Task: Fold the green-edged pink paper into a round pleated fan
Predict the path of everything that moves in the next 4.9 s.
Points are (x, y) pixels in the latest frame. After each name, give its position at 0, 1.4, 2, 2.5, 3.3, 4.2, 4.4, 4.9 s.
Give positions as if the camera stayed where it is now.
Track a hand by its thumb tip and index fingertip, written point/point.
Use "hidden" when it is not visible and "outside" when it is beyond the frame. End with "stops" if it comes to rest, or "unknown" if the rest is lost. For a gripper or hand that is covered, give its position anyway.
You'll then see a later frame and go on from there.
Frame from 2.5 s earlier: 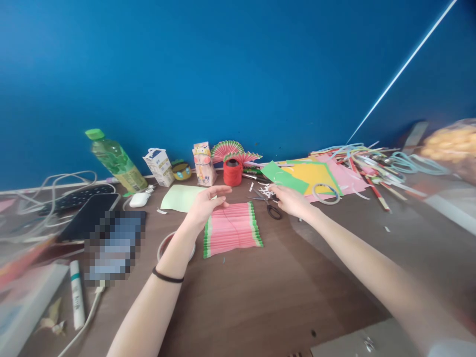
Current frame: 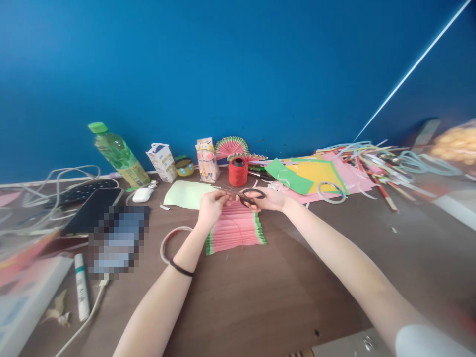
green-edged pink pleated paper: (235, 226) (235, 226) (235, 226) (235, 226) (235, 226) (229, 212) (229, 208) (232, 206)
black-handled scissors: (242, 195) (278, 191) (287, 201) stops
piece of red thread: (232, 210) hidden (225, 225) (221, 209) (256, 178) (260, 180) (257, 183) (243, 188)
left hand: (231, 197)/(232, 197) (221, 194)/(224, 187) (206, 189)/(205, 181) (215, 181)/(215, 178) (229, 212)/(225, 192) (231, 217)/(235, 206) (232, 210)/(234, 212) (238, 208)/(232, 206)
right hand: (246, 196)/(241, 200) (279, 195)/(270, 189) (253, 189)/(241, 188) (229, 191)/(222, 194) (262, 166)/(262, 166) (271, 167)/(268, 167) (268, 172)/(264, 170) (258, 174)/(252, 173)

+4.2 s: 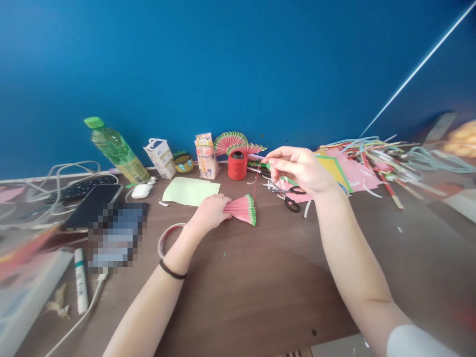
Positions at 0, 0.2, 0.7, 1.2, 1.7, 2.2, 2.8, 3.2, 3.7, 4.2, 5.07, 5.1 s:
green-edged pink pleated paper: (228, 209) (227, 205) (230, 203) (244, 215) (235, 202) (232, 192) (229, 192) (228, 191) (225, 194) (231, 209) (228, 199) (228, 197)
piece of red thread: (257, 177) (254, 179) (240, 184) (245, 179) (249, 187) (253, 195) (251, 201) (242, 209) (243, 201) (231, 210) (230, 198) (230, 197)
left hand: (230, 214)/(233, 203) (230, 207)/(233, 209) (236, 205)/(230, 203) (248, 215)/(251, 216) (240, 198)/(243, 194) (232, 191)/(232, 187) (229, 187)/(227, 189) (228, 190)/(222, 190) (225, 193)/(219, 192) (230, 209)/(230, 204) (230, 198)/(224, 198) (229, 196)/(222, 197)
right hand: (269, 163)/(266, 163) (265, 167)/(262, 166) (255, 169)/(249, 168) (248, 155)/(240, 155) (243, 186)/(232, 185) (243, 191)/(244, 196) (245, 200)/(245, 204) (242, 210)/(240, 213) (244, 201)/(242, 205) (245, 210)/(243, 214) (237, 201)/(234, 206) (237, 201)/(234, 205)

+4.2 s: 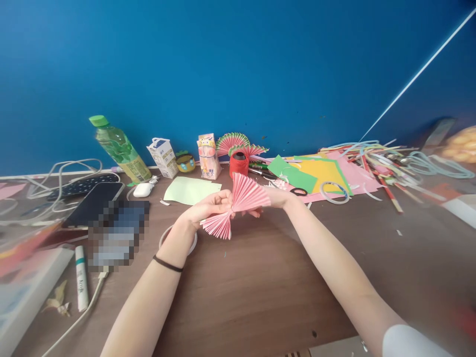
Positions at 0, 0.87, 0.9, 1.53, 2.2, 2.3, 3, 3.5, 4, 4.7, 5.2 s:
green-edged pink pleated paper: (233, 209) (230, 199) (230, 197) (230, 196) (234, 197) (236, 202) (238, 209) (238, 217) (239, 225) (232, 211) (226, 187)
piece of red thread: (233, 210) (232, 198) (232, 197) (230, 196) (235, 197) (236, 201) (236, 208) (235, 214) (238, 222) (231, 201) (227, 187)
left hand: (232, 209)/(232, 204) (232, 198)/(225, 198) (231, 196)/(224, 197) (229, 193)/(222, 195) (234, 192)/(227, 195) (236, 198)/(230, 200) (234, 209)/(234, 211) (231, 215)/(230, 218) (234, 222)/(236, 225) (234, 205)/(230, 208) (226, 184)/(222, 188)
right hand: (247, 210)/(245, 214) (239, 201)/(236, 206) (239, 201)/(236, 205) (239, 200)/(237, 203) (239, 206)/(236, 209) (242, 204)/(240, 206) (237, 204)/(239, 203) (239, 215)/(237, 215) (246, 218)/(243, 225) (238, 200)/(239, 204) (234, 193)/(234, 195)

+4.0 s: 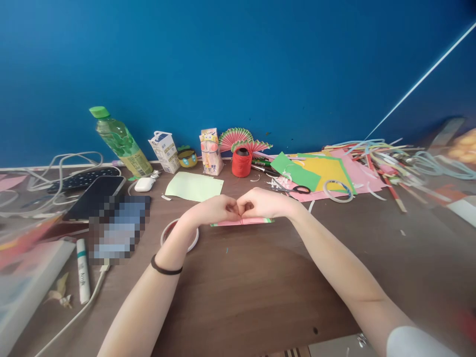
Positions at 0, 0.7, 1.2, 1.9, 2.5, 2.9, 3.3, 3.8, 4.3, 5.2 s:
green-edged pink pleated paper: (242, 221) (234, 207) (229, 183) (237, 196) (242, 211) (238, 205) (237, 200) (236, 200) (237, 209) (234, 208)
piece of red thread: (241, 218) (234, 197) (230, 183) (237, 196) (241, 208) (237, 200) (237, 197) (237, 198) (238, 205) (234, 208)
left hand: (237, 219)/(239, 221) (237, 201)/(233, 204) (229, 180)/(225, 183) (236, 192)/(231, 194) (240, 209)/(238, 212) (238, 200)/(234, 203) (238, 196)/(236, 200) (236, 196)/(235, 198) (240, 204)/(238, 206) (232, 205)/(231, 206)
right hand: (249, 215)/(246, 221) (241, 196)/(242, 200) (237, 188)/(237, 191) (241, 200)/(241, 198) (242, 209)/(244, 210) (237, 201)/(239, 203) (237, 194)/(238, 197) (236, 196)/(237, 197) (242, 200)/(238, 202) (239, 189)/(241, 192)

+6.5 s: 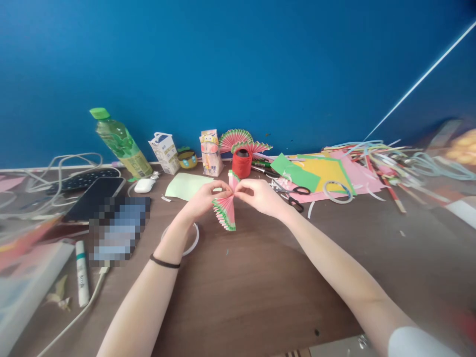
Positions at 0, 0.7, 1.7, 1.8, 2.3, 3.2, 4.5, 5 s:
green-edged pink pleated paper: (231, 197) (235, 205) (231, 212) (230, 212) (231, 210) (235, 216) stops
piece of red thread: (233, 194) (233, 200) hidden hidden hidden hidden (233, 212) (234, 213)
left hand: (233, 193)/(230, 196) (233, 201)/(231, 205) (228, 208)/(226, 211) (228, 208)/(227, 212) (230, 205)/(228, 209) (235, 212)/(234, 213) stops
right hand: (236, 195)/(235, 199) (234, 197)/(234, 201) (230, 209)/(232, 214) (230, 210)/(231, 214) (232, 207)/(230, 210) (231, 205)/(234, 209) (236, 213)/(240, 207) (235, 216)/(240, 209)

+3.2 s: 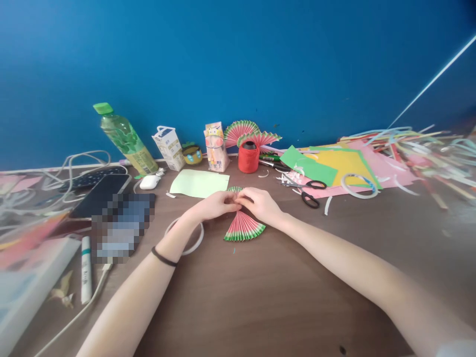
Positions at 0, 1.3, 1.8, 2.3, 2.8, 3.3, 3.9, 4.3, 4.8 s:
left hand: (241, 207)/(240, 208) (236, 204)/(237, 209) (240, 205)/(238, 209) (239, 205)/(239, 208) (241, 201)/(239, 205) (240, 200)/(240, 201) (236, 198)/(238, 201) (242, 199)/(239, 202) (241, 198)/(239, 203)
right hand: (237, 200)/(240, 205) (242, 209)/(246, 202) (241, 211)/(246, 204) (243, 204)/(244, 205) (242, 206)/(244, 204) (244, 204)/(247, 205) stops

